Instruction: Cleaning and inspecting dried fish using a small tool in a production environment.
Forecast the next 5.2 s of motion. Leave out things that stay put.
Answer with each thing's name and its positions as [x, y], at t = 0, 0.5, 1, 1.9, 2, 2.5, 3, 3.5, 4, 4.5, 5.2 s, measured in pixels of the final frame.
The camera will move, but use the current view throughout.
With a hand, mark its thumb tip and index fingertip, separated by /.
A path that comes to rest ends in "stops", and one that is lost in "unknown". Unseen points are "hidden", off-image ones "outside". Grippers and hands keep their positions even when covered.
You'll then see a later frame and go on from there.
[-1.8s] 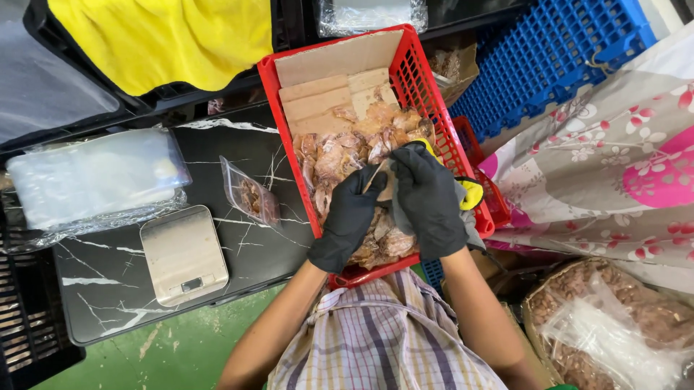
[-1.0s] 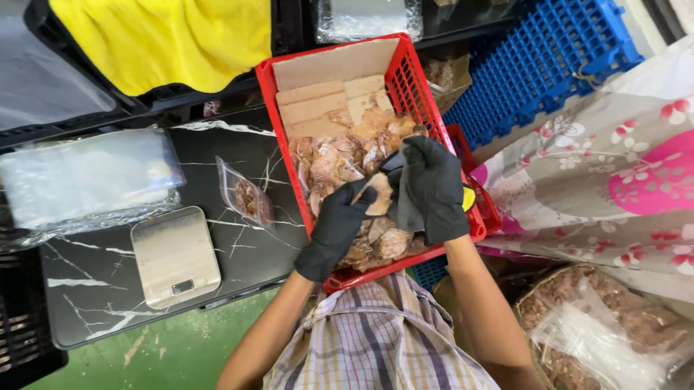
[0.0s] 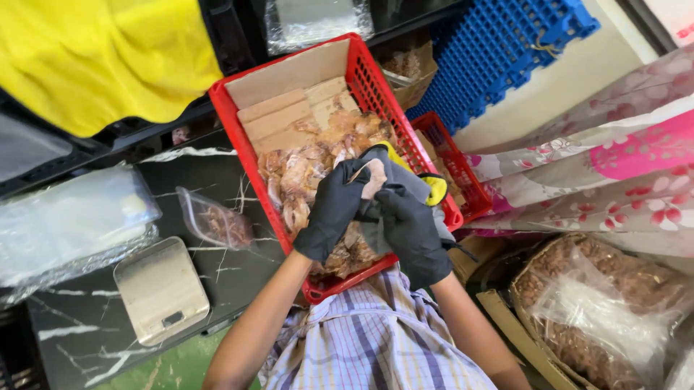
gray and yellow cloth: [412, 188] [412, 204] [422, 176] [407, 193] [393, 192] [415, 197] [411, 195] [404, 196] [399, 195] [369, 203] [397, 195]
small tan dried fish piece: [373, 178] [471, 169] hidden hidden hidden hidden hidden hidden hidden hidden hidden
long pinkish dried fish piece: hidden hidden hidden [329, 171] [328, 152] [333, 183] [333, 174] [329, 196] [327, 184] [324, 193] [327, 173]
left hand: [371, 164]/[368, 157] [441, 124]/[425, 92] [359, 227]/[342, 211] [328, 186]/[327, 174] [321, 181]/[324, 166] [318, 196]/[316, 179] [317, 180]/[319, 177] [327, 203]/[319, 178] [323, 201]/[321, 180] [309, 197]/[312, 176] [308, 181]/[314, 172]
right hand: [384, 204]/[378, 193] [446, 190]/[458, 177] [474, 137]/[477, 119] [325, 153]/[332, 147] [316, 169]/[320, 160] [352, 135]/[356, 129] [339, 187]/[330, 180] [337, 179]/[335, 170] [336, 194]/[330, 182] [348, 167]/[347, 166] [326, 202]/[322, 194]

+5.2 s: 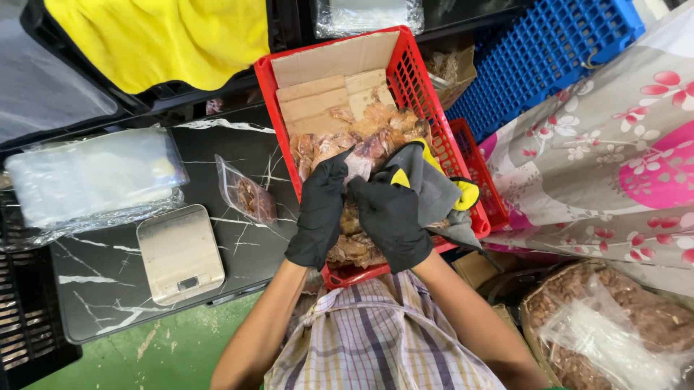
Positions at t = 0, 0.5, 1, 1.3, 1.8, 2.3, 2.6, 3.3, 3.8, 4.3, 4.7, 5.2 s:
gray and yellow cloth: [432, 192] [434, 187] [438, 195] [439, 192] [430, 192] [444, 197] [408, 205] [422, 212] [453, 219] [478, 182] [458, 192] [448, 193]
long pinkish dried fish piece: [362, 160] [356, 169] [346, 190] [353, 194] [352, 198] [362, 182] [360, 192] [415, 172] hidden hidden hidden hidden
pinkish-brown dried fish piece: hidden hidden hidden hidden hidden hidden hidden hidden hidden hidden [373, 188] [374, 172]
left hand: [343, 166]/[349, 158] [334, 157]/[345, 147] [335, 172]/[350, 160] [342, 191]/[337, 167] [354, 186]/[352, 170] [361, 186]/[365, 171] [361, 171]/[359, 174] [428, 149]/[413, 148] [486, 117]/[460, 100] [397, 222]/[371, 225] [368, 182]/[358, 188] [375, 187]/[376, 173]
right hand: [358, 189]/[355, 180] [377, 172]/[382, 162] [411, 180]/[397, 200] [371, 176]/[366, 164] [357, 195]/[354, 185] [370, 156]/[366, 145] [388, 156]/[389, 143] [452, 202]/[442, 194] [512, 224]/[497, 215] [539, 155]/[547, 152] [510, 166]/[528, 158] [379, 136]/[390, 141]

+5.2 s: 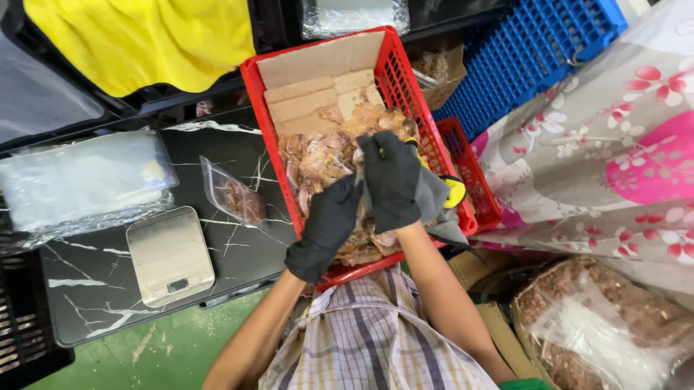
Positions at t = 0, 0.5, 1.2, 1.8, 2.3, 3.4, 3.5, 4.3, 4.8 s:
gray and yellow cloth: [432, 193] [428, 194] [399, 189] [398, 204] [415, 203] [444, 194] [442, 193] [415, 194] [426, 191]
pinkish-brown dried fish piece: [359, 173] [354, 180] [342, 154] [368, 187] [392, 164] hidden hidden hidden hidden
left hand: [360, 188]/[361, 174] [350, 183]/[351, 175] [327, 168]/[329, 149] [360, 180]/[355, 160] [399, 148]/[393, 147] [373, 185]/[379, 181] [374, 188]/[378, 183] [359, 193]/[354, 197] [354, 185]/[354, 180]
right hand: [363, 138]/[374, 142] [367, 157]/[370, 165] [398, 129]/[396, 131] [390, 162]/[384, 152] [440, 169]/[431, 162] [514, 161]/[521, 147] [512, 160]/[519, 147] [437, 166]/[448, 154] [369, 203]/[367, 184]

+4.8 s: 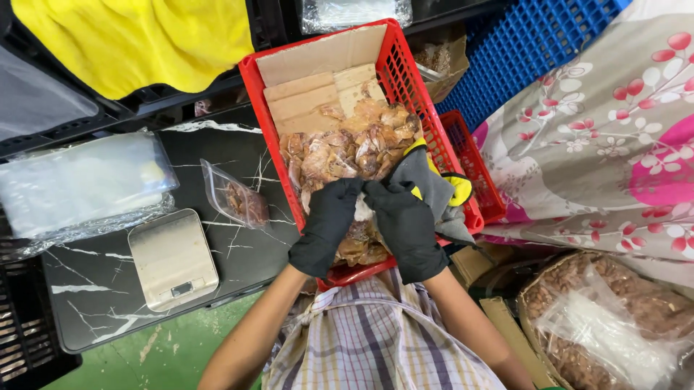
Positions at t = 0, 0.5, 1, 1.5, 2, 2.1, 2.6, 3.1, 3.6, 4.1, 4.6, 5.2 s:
gray and yellow cloth: [432, 190] [432, 188] [428, 186] [429, 191] [429, 190] [427, 190] [438, 192] [438, 192] [432, 188] [434, 190] [418, 197] [454, 216]
whitish dried fish piece: [362, 208] [370, 209] [343, 198] [353, 208] [359, 201] [356, 204] [365, 202] [362, 195] [359, 191] [350, 183] [372, 174] [528, 138]
left hand: [358, 184]/[357, 178] [364, 193]/[365, 184] [342, 176]/[340, 172] [351, 181]/[358, 175] [352, 180]/[357, 169] [351, 186]/[357, 175] [354, 182]/[354, 173] [352, 182]/[351, 166] [347, 164]/[342, 164] [340, 156]/[357, 162] [345, 176]/[354, 178] [494, 139]/[489, 133]
right hand: [374, 202]/[372, 183] [381, 198]/[376, 184] [394, 180]/[389, 171] [358, 194]/[356, 178] [361, 174]/[366, 169] [358, 181]/[361, 173] [381, 168]/[382, 163] [372, 167]/[376, 162] [368, 187]/[355, 178] [365, 187]/[364, 163] [392, 160]/[388, 169] [504, 213]/[491, 205]

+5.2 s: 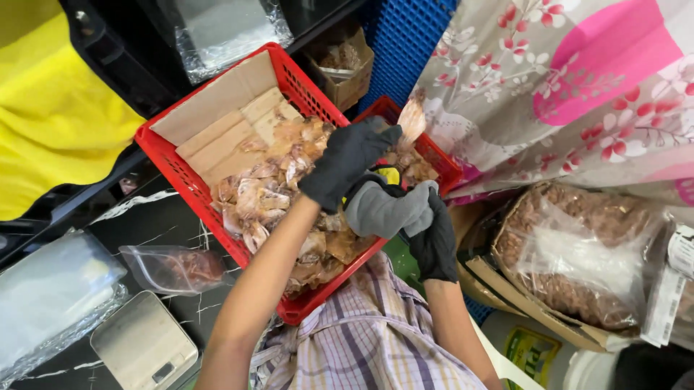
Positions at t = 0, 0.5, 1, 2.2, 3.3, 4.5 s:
gray and yellow cloth: [388, 208] [393, 192] [345, 210] [349, 199] [354, 196] [349, 200]
pale beige dried fish piece: hidden hidden [287, 197] [285, 193] [282, 205] [290, 212]
left hand: [386, 130]/[384, 124] [317, 237]/[324, 220] [274, 198]/[271, 204] [287, 194]/[283, 191] [271, 201]/[271, 200] [279, 208]/[277, 207]
right hand: [429, 190]/[418, 186] [453, 148]/[441, 147] [347, 176]/[348, 165] [277, 188]/[284, 178] [273, 183]/[278, 177] [288, 182]/[297, 193]

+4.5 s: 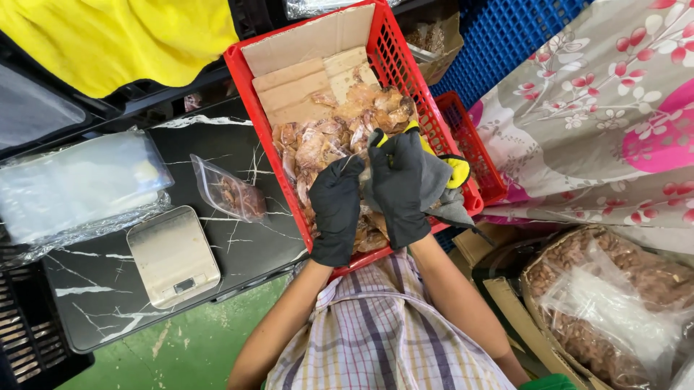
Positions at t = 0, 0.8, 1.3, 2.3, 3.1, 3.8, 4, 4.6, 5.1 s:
gray and yellow cloth: [433, 175] [433, 177] [397, 176] [401, 169] [398, 181] [425, 174] stops
pale beige dried fish piece: [364, 170] [363, 168] [370, 164] [366, 152] [360, 157] [361, 150] [358, 153] [365, 156] [363, 155]
left hand: [355, 164]/[354, 161] [355, 166]/[353, 159] [346, 166]/[347, 157] [356, 158]/[355, 143] [353, 142]/[347, 145] [349, 150]/[340, 149] [349, 148]/[339, 147] [345, 148]/[345, 151] [343, 150]/[344, 148]
right hand: [376, 139]/[382, 153] [373, 159]/[377, 162] [398, 141]/[401, 149] [381, 154]/[384, 144] [398, 145]/[389, 125] [362, 164]/[374, 137] [353, 172]/[358, 162] [385, 158]/[376, 171] [373, 159]/[374, 167]

